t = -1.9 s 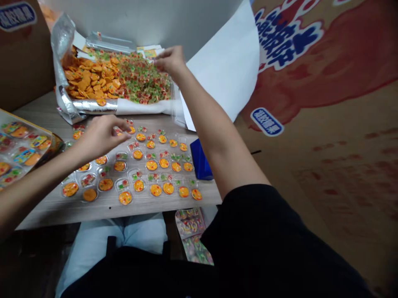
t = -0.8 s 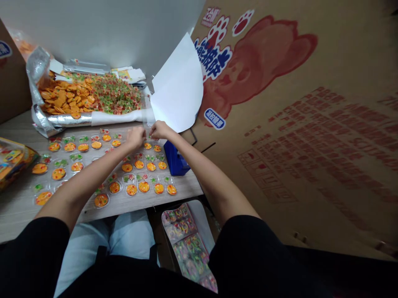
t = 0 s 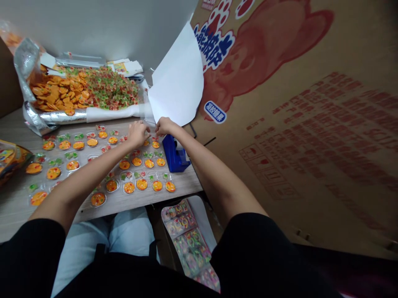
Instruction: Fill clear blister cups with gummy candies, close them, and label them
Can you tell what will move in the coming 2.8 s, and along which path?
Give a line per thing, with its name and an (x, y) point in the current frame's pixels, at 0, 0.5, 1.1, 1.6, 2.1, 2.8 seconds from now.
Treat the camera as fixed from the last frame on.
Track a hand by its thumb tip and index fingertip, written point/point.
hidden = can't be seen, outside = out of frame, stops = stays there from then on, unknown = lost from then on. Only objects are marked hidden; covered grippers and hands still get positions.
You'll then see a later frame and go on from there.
left hand: (150, 134)/(149, 133) (116, 126)/(118, 124) (72, 144)/(76, 140) (72, 140)/(77, 136) (148, 180)/(150, 178) (151, 178)/(154, 173)
right hand: (156, 137)/(155, 135) (129, 108)/(123, 107) (116, 101)/(116, 100) (100, 73)/(100, 73) (158, 172)/(157, 172) (171, 176)/(166, 172)

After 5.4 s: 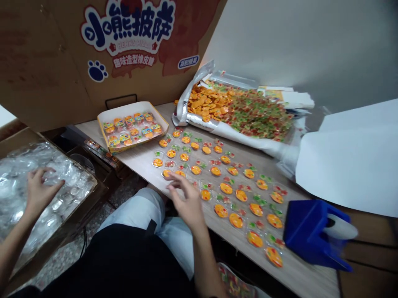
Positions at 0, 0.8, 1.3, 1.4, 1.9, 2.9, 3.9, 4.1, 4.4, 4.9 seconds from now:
clear blister cup with pizza gummy: (168, 171) (168, 171) (168, 171) (168, 171) (168, 171) (168, 171) (168, 171) (168, 171) (168, 171) (175, 177)
clear blister cup with pizza gummy: hidden hidden (194, 188) (192, 189) (191, 190) (196, 190) (211, 188) stops
clear plastic blister lid: hidden (158, 177) (193, 184) (192, 186) (191, 188) (196, 189) (211, 188) stops
clear plastic blister lid: hidden hidden hidden hidden hidden (167, 151) (179, 178) (186, 187) (187, 189) (175, 175)
left hand: (63, 176)/(56, 172) (163, 183)/(173, 172) (150, 154)/(158, 133) (142, 143)/(145, 121) (143, 142)/(136, 122) (180, 168)/(180, 137) (175, 188)/(186, 158) (164, 172)/(173, 152) (171, 178)/(172, 159) (163, 180)/(172, 167)
right hand: (170, 186)/(165, 175) (161, 175)/(155, 167) (188, 187)/(198, 169) (191, 192)/(201, 174) (187, 187)/(196, 174) (171, 204)/(191, 184) (176, 181)/(184, 178) (175, 183)/(184, 178) (180, 186)/(186, 181) (172, 180)/(176, 174)

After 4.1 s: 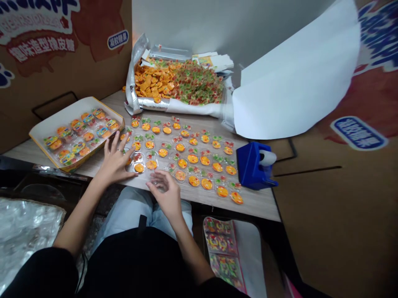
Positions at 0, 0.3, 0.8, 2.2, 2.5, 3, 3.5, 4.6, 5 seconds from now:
clear blister cup with pizza gummy: (139, 164) (139, 164) (146, 174) (145, 172) (154, 176) (162, 172) stops
clear plastic blister lid: (158, 181) (161, 181) (145, 173) (145, 172) (154, 176) (162, 172) stops
clear plastic blister lid: hidden hidden hidden hidden hidden hidden (124, 171) (211, 182) (229, 193)
left hand: (136, 173)/(136, 150) (144, 175)/(138, 156) (137, 181)/(140, 165) (134, 182)/(144, 173) (81, 153)/(83, 142) (83, 143)/(87, 143) (122, 160)/(131, 155) (158, 99)/(160, 96) (173, 94)/(173, 92)
right hand: (147, 182)/(153, 172) (153, 181)/(157, 173) (144, 178)/(146, 170) (137, 199)/(142, 176) (145, 199)/(150, 174) (114, 183)/(117, 169) (122, 177)/(122, 164) (202, 183)/(211, 170) (220, 193)/(226, 183)

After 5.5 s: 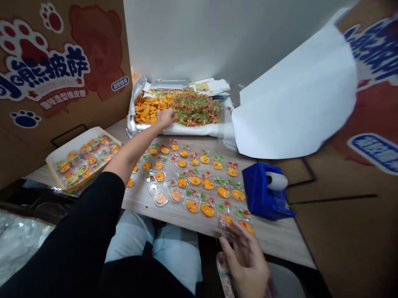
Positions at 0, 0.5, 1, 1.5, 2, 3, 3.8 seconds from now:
clear blister cup with pizza gummy: (128, 183) (128, 183) (128, 183) (129, 184) (122, 186) (114, 191) (123, 188)
clear blister cup with pizza gummy: (157, 176) (157, 176) (157, 176) (157, 176) (157, 176) (157, 176) (137, 178)
clear plastic blister lid: (228, 229) (232, 237) (202, 224) (144, 204) (121, 186) (113, 192) (122, 188)
right hand: (221, 237)/(231, 226) (223, 240)/(232, 228) (195, 227)/(201, 215) (140, 206)/(136, 195) (125, 189)/(120, 182) (110, 203)/(116, 180) (136, 182)/(130, 175)

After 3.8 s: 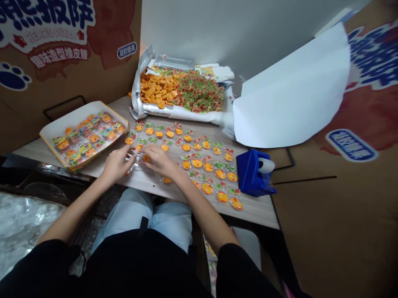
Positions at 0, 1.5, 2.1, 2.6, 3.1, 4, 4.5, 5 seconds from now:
clear blister cup with pizza gummy: (129, 167) (129, 169) (127, 169) (125, 168) (136, 162) (137, 164) (122, 99) (115, 106)
clear blister cup with pizza gummy: (165, 178) (165, 178) (165, 178) (163, 172) (160, 175) (174, 171) (162, 174) (139, 118)
clear plastic blister lid: (165, 178) (165, 178) (165, 178) (162, 170) (159, 173) (173, 169) (161, 172) (137, 117)
clear plastic blister lid: (129, 167) hidden hidden (125, 168) (136, 162) (137, 164) (122, 99) (115, 106)
left hand: (136, 155)/(137, 150) (136, 160)/(137, 161) (133, 164)/(137, 160) (125, 175)/(123, 167) (138, 170)/(133, 160) (138, 172)/(138, 160) (122, 106)/(118, 101) (115, 104)/(110, 98)
right hand: (143, 162)/(137, 155) (149, 157)/(145, 160) (147, 159)/(141, 161) (164, 179)/(165, 174) (159, 180)/(161, 180) (173, 174)/(175, 173) (164, 179)/(162, 177) (136, 124)/(143, 126)

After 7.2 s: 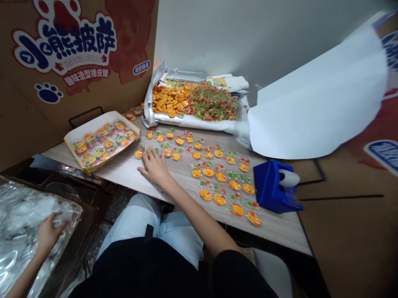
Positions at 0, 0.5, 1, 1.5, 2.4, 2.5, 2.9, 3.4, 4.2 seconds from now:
clear blister cup with pizza gummy: (151, 155) (147, 167) (158, 174) (165, 178) (160, 172) (160, 172) (159, 172) (159, 175) (146, 178)
clear plastic blister lids: hidden hidden hidden (103, 130) (156, 159) (157, 164) (159, 171) (159, 175) (146, 178)
right hand: (139, 167)/(142, 155) (142, 181)/(142, 173) (158, 185)/(158, 186) (167, 184)/(165, 180) (160, 165)/(148, 153) (162, 172)/(154, 162) (159, 178)/(157, 174) (152, 203)/(158, 176) (151, 183)/(142, 174)

